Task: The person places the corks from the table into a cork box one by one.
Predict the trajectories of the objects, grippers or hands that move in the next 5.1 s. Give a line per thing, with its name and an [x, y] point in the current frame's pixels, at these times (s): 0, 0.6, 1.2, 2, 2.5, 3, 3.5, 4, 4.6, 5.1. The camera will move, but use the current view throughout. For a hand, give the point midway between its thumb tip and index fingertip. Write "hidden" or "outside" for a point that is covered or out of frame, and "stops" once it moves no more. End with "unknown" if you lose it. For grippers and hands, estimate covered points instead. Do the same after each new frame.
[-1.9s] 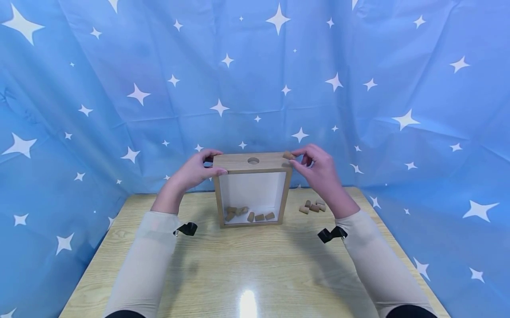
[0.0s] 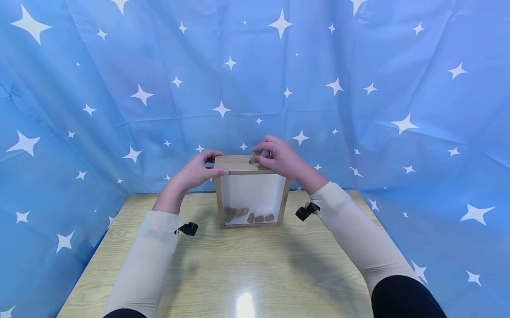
brown cork: [256, 159] [252, 193] hidden hidden hidden hidden hidden hidden hidden hidden
right hand: [260, 155] [259, 158] [275, 157] [312, 171] [321, 188] [326, 200] [327, 206] [328, 209] stops

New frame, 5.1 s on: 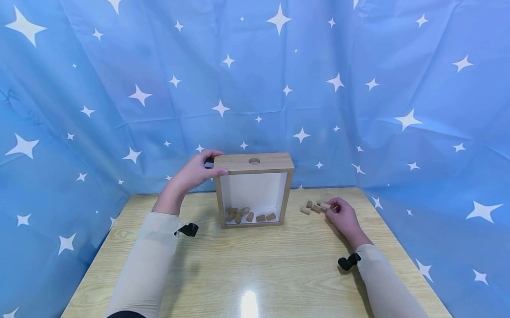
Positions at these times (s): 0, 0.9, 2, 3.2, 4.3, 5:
light tan cork: [325, 206] [322, 198] [312, 182] [308, 163] [278, 154] [260, 153]
right hand: [334, 207] [328, 199] [322, 182] [315, 162] [287, 152] [267, 150]

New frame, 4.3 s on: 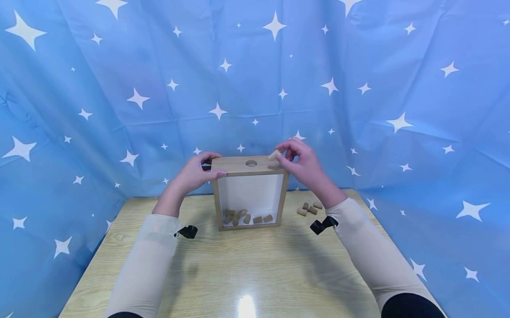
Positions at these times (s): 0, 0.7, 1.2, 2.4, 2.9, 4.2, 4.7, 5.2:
light tan cork: [274, 155] [257, 155] [254, 160] [259, 211] stops
right hand: [283, 154] [264, 152] [260, 157] [267, 158] [299, 162] [308, 203] [308, 210] [309, 211]

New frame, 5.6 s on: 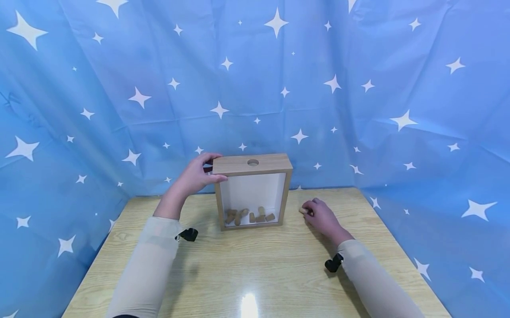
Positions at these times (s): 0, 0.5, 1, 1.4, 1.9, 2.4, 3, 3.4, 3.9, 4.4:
light tan cork: [303, 211] [303, 212] [303, 210] [302, 206] [301, 197] [302, 190] [303, 177] [304, 169] [301, 160] [289, 159]
right hand: [310, 212] [310, 214] [310, 212] [310, 208] [308, 199] [309, 191] [311, 179] [312, 172] [307, 163] [297, 162]

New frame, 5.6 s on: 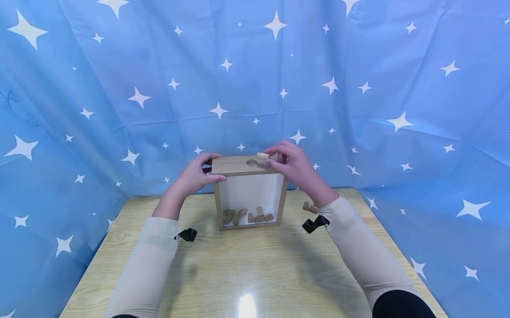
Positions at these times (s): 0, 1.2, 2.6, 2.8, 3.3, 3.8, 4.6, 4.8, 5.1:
light tan cork: [263, 155] [252, 162] hidden hidden hidden hidden hidden hidden hidden
right hand: [272, 158] [260, 159] [277, 162] [286, 163] [305, 174] [317, 191] [320, 206] stops

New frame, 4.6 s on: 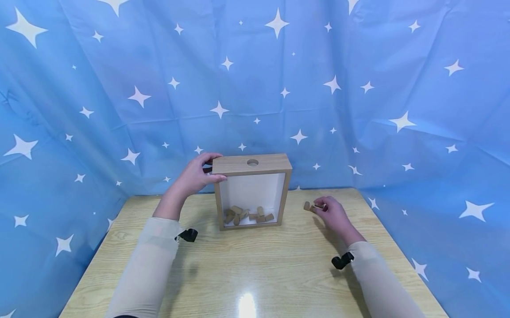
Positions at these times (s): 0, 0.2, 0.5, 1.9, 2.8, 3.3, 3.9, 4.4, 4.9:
brown cork: [313, 209] [313, 209] [313, 209] [317, 207] [309, 200] [304, 195] [303, 187] [301, 178] [299, 165]
right hand: [321, 206] [320, 206] [320, 207] [322, 205] [313, 198] [310, 195] [307, 187] [307, 179] [305, 165]

